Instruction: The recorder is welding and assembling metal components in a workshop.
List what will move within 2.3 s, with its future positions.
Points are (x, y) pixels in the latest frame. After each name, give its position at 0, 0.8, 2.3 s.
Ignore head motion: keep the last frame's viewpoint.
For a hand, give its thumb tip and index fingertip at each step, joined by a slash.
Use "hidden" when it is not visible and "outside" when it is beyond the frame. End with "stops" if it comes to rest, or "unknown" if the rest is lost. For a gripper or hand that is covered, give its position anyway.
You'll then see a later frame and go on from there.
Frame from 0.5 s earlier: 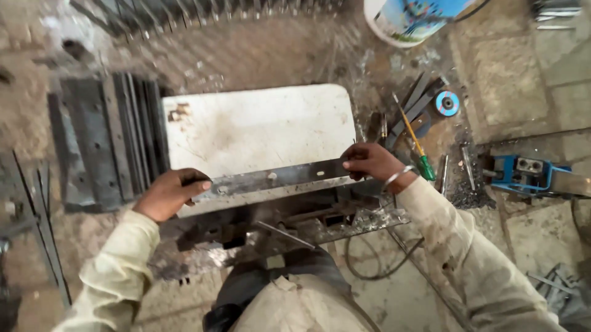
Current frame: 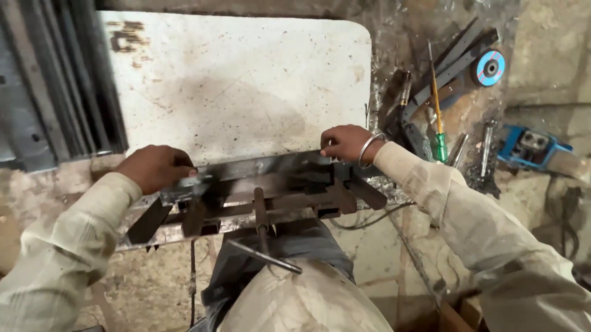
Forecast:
flat steel strip with holes: (260, 168) (255, 156) (267, 171)
left hand: (194, 173)/(191, 170) (195, 152)/(194, 151) (209, 176)/(206, 170)
right hand: (322, 153)/(325, 150) (308, 169)/(323, 147) (332, 157)/(332, 152)

